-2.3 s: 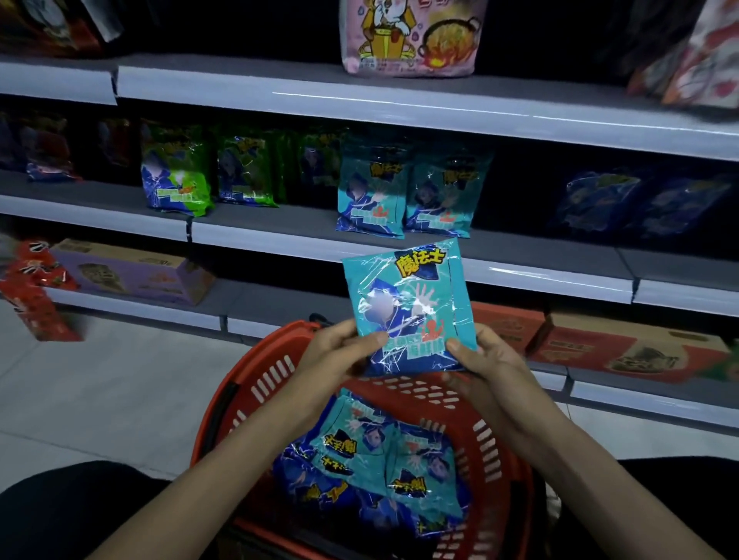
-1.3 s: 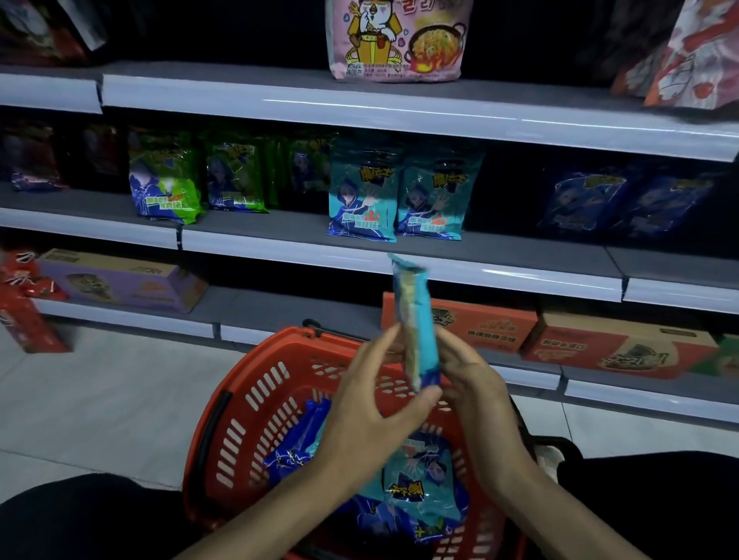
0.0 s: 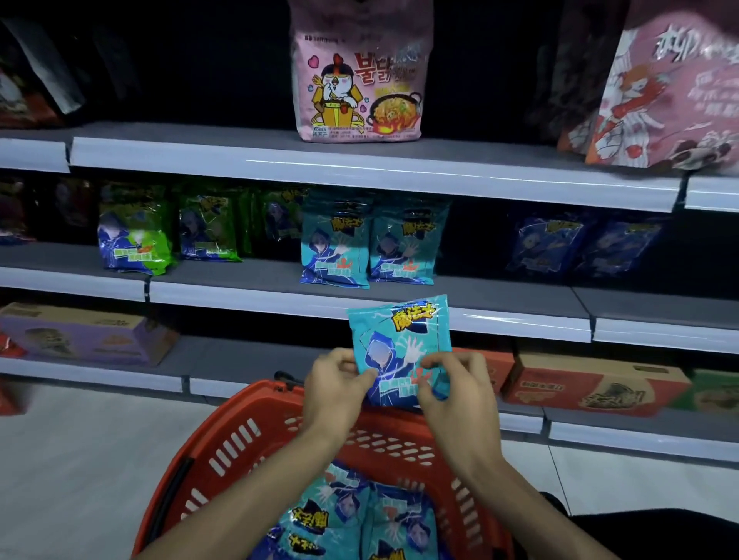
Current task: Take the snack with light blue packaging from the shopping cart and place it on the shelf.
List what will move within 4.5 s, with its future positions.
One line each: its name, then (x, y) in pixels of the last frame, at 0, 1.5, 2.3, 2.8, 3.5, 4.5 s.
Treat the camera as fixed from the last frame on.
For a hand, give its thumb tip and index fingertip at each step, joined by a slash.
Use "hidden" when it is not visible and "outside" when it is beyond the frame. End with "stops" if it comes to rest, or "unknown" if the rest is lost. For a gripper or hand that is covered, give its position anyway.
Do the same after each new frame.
light blue snack packet: (401, 351) (405, 250) stops
light blue snack packet: (329, 502) (329, 502) (329, 502) (329, 502) (329, 506) (342, 476)
left hand: (375, 369)/(369, 364) (375, 273)/(382, 246) (382, 284)/(387, 257) (350, 328)/(345, 312) (266, 396)/(271, 376) (253, 399)/(261, 379)
right hand: (421, 377)/(420, 365) (427, 294)/(419, 268) (416, 307)/(402, 276) (382, 349)/(382, 318) (326, 517)/(328, 474) (350, 484)/(339, 487)

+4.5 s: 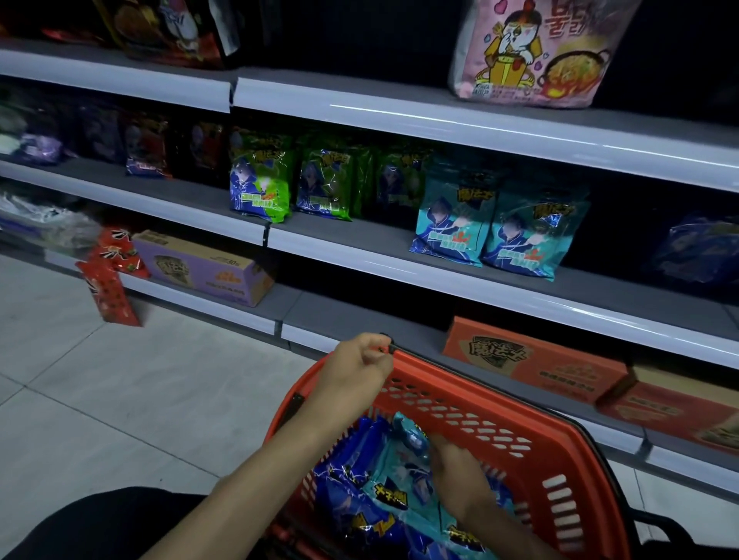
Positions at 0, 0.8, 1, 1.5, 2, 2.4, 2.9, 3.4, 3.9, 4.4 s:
light blue snack packet: (413, 445) (492, 407) (494, 392) (452, 364) (473, 367) (508, 365) (491, 358) (467, 313) (463, 244) (457, 219)
left hand: (385, 354)/(389, 336) (503, 462)/(487, 362) (485, 426)/(492, 354) (448, 377)/(455, 364) (465, 381)/(472, 360) (493, 378)/(500, 354) (463, 371)/(473, 353) (447, 322)/(438, 295) (422, 267)/(432, 247) (421, 252)/(427, 221)
right hand: (442, 455)/(431, 455) (535, 394)/(505, 390) (543, 380)/(513, 380) (561, 369)/(540, 371) (535, 389)/(539, 367) (537, 390)/(521, 379) (530, 377)/(542, 362) (496, 321)/(523, 303) (486, 264)/(488, 257) (476, 245)/(480, 225)

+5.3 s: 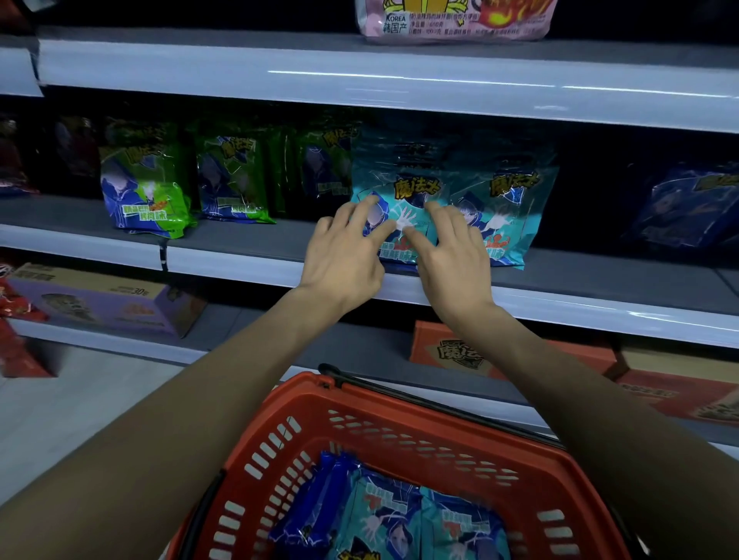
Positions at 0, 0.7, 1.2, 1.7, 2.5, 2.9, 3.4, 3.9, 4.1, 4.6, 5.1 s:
light blue snack packet: (379, 517) (379, 517) (379, 517) (374, 526) (383, 470) (453, 432) (445, 391) (471, 391) (494, 383) (504, 358) (511, 276)
left hand: (370, 258)/(386, 220) (387, 322)/(381, 287) (371, 392)/(374, 356) (365, 397)/(372, 371) (353, 405)/(359, 380) (473, 543)/(415, 411) (420, 438)/(411, 408) (448, 443)/(433, 404) (465, 446)/(456, 401) (464, 380)/(457, 363) (458, 287)/(462, 307)
right hand: (435, 259)/(420, 232) (427, 322)/(442, 289) (441, 424)/(452, 386) outside (398, 480)/(406, 490) (488, 430)/(474, 430) (570, 386)/(567, 416) (526, 447)/(531, 407) (535, 430)/(534, 395) (547, 394)/(584, 372) (533, 301)/(569, 288)

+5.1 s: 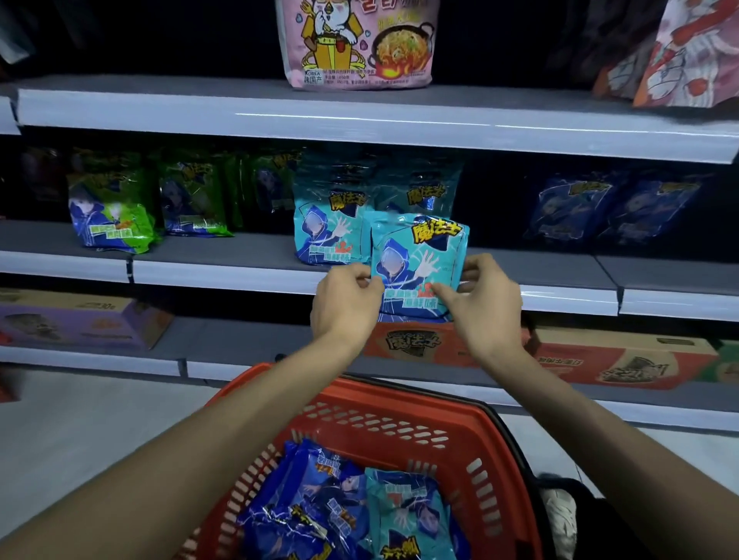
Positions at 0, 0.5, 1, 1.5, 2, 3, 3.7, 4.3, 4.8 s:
light blue snack packet: (416, 264) (410, 228) (410, 228) (412, 221) (411, 220) (410, 229) stops
light blue snack packet: (408, 516) (408, 516) (408, 516) (408, 516) (408, 516) (393, 508) (415, 454) (374, 396) (383, 391)
left hand: (375, 275)/(377, 289) (375, 245)/(379, 250) (378, 246)/(366, 226) (397, 262)/(397, 229) (399, 264)/(400, 241) (326, 354)/(338, 340) (327, 368)/(340, 361) (305, 361)/(346, 428) (342, 407)/(345, 403)
right hand: (433, 283)/(458, 271) (427, 243)/(448, 232) (429, 248)/(454, 225) (448, 280)/(429, 246) (440, 278)/(419, 246) (382, 547)/(384, 496) (425, 455)/(422, 455) (414, 441)/(388, 418) (420, 467)/(388, 425)

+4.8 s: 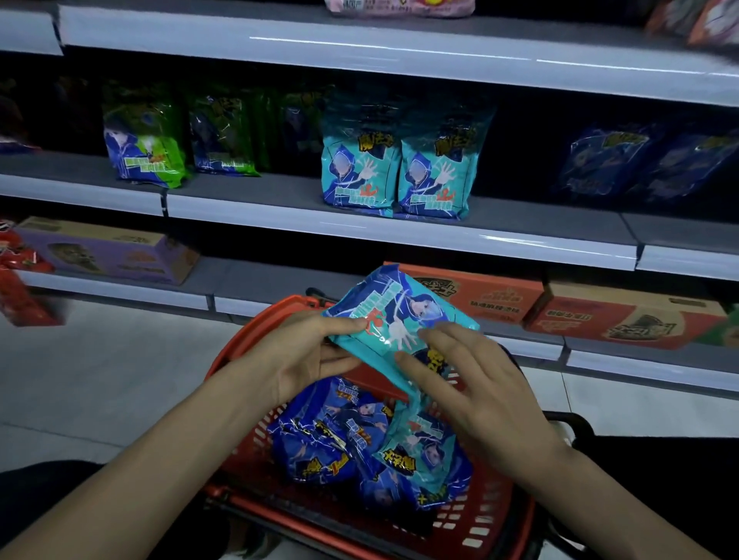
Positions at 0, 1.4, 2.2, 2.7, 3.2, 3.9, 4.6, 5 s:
light blue snack packet: (401, 327) (456, 319) (372, 203) (355, 166) stops
left hand: (369, 327)/(370, 327) (417, 322)/(403, 296) (352, 202)/(328, 192) (338, 160)/(313, 153) (344, 173)/(314, 156) (346, 172)/(317, 157) (320, 208)/(299, 196) (329, 259)/(325, 256)
right hand: (435, 384)/(411, 343) (471, 304)/(474, 290) (380, 205)/(430, 156) (371, 181)/(369, 152) (372, 200)/(369, 168) (377, 196)/(371, 168) (378, 208)/(391, 198) (383, 314)/(383, 303)

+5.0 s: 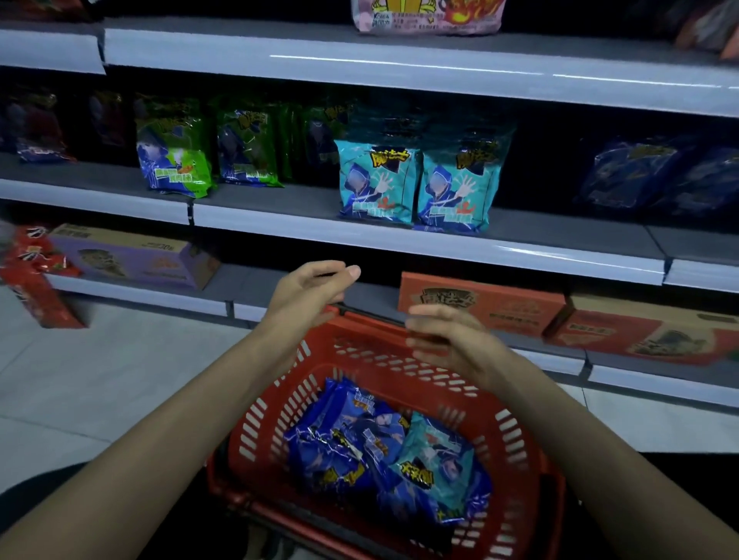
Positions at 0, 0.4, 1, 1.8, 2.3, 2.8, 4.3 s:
light blue snack packet: (434, 460) (430, 454) (419, 431) (415, 347) (400, 273) (444, 298) (453, 179)
left hand: (355, 270)/(350, 266) (358, 285)/(360, 292) (359, 287)/(366, 301) (392, 318)/(390, 328) (376, 290)/(376, 281) (440, 333)/(434, 310) (443, 168)/(421, 168)
right hand: (406, 325)/(405, 313) (405, 482)/(417, 448) (427, 445)/(418, 417) (435, 388)/(416, 366) (440, 359)/(475, 300) (472, 309)/(460, 301) (464, 191)/(485, 179)

